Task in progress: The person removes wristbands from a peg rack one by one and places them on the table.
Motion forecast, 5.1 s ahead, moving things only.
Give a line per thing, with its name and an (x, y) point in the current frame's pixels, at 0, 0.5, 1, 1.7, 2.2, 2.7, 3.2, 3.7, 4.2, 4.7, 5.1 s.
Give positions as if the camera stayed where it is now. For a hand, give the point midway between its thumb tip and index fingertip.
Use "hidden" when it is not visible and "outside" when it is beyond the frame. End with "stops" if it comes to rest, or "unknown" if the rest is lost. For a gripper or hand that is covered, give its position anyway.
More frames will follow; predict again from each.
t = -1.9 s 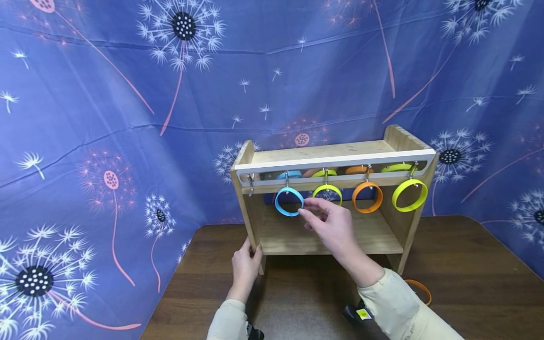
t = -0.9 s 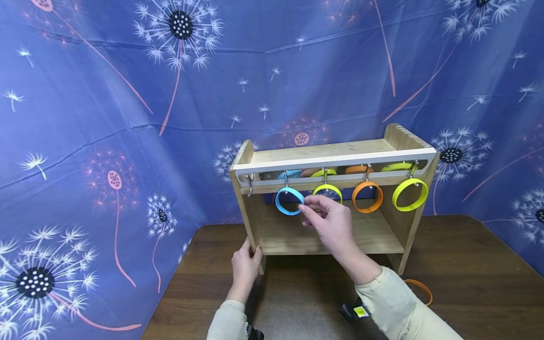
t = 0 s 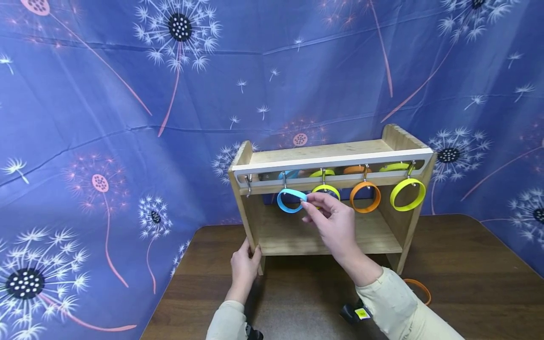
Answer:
blue wristband: (292, 201) (292, 207) (301, 218) (315, 231) (325, 239) (337, 245) (352, 252) (370, 262) (376, 272) (382, 282) (385, 291)
right hand: (308, 203) (310, 206) (317, 217) (334, 228) (344, 237) (357, 241) (374, 249) (390, 261) (398, 270) (404, 280) (407, 288)

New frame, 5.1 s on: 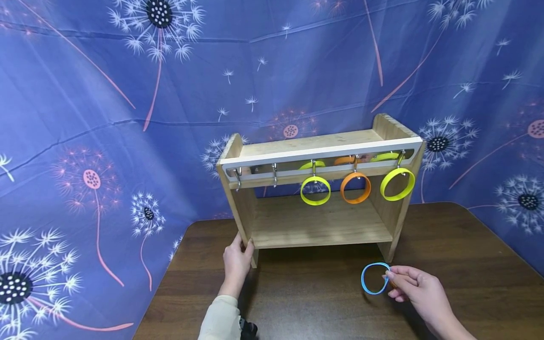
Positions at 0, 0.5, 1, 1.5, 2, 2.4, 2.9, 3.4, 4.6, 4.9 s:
blue wristband: (376, 279) (379, 286) (381, 289) stops
right hand: (396, 275) (398, 283) (400, 289) (401, 293) (402, 293) (404, 291) (402, 280) (399, 268) (386, 255) (384, 253)

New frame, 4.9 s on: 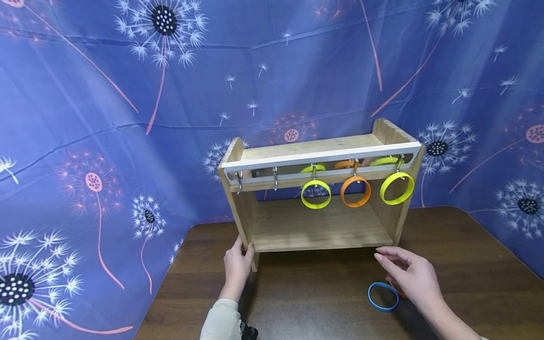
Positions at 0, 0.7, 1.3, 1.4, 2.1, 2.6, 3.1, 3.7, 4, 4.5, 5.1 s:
right hand: (384, 257) (381, 253) (378, 248) (377, 247) (370, 241) (366, 235) (366, 231) (363, 227) (359, 225) (355, 221) (349, 217)

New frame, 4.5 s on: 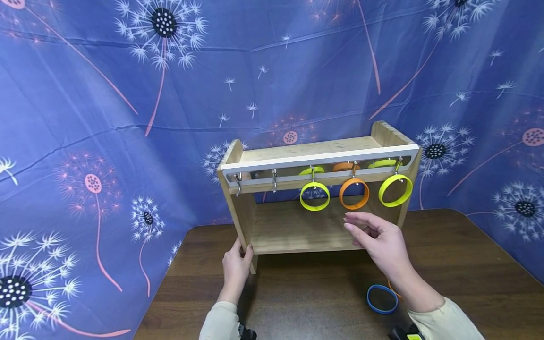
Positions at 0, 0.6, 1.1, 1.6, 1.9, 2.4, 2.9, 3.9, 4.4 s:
right hand: (354, 223) (348, 219) (342, 214) (339, 211) (337, 209) (335, 207) (332, 206) (334, 206) (337, 203)

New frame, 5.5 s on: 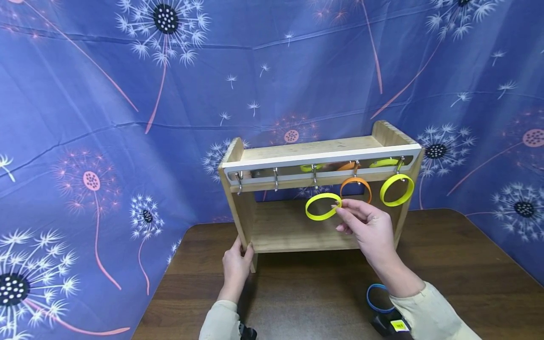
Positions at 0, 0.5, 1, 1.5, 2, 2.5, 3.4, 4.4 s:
yellow wristband: (323, 206) (331, 211) (341, 216) (352, 221) (365, 228) (378, 237) (394, 251) (418, 266)
right hand: (345, 208) (353, 213) (363, 219) (374, 226) (387, 234) (400, 243) (418, 257) (441, 273)

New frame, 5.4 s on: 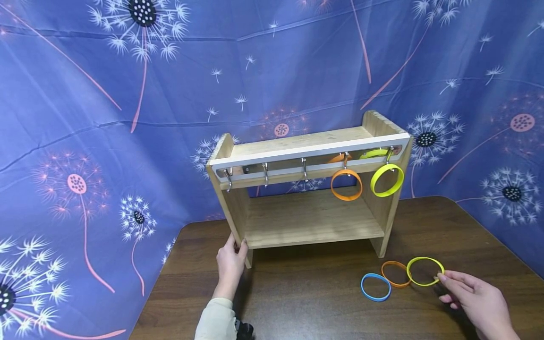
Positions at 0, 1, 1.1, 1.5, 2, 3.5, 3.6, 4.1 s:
yellow wristband: (425, 271) (430, 283) stops
right hand: (451, 278) (455, 291) (456, 291) (456, 292) (458, 289) (435, 272) (434, 270) (427, 265)

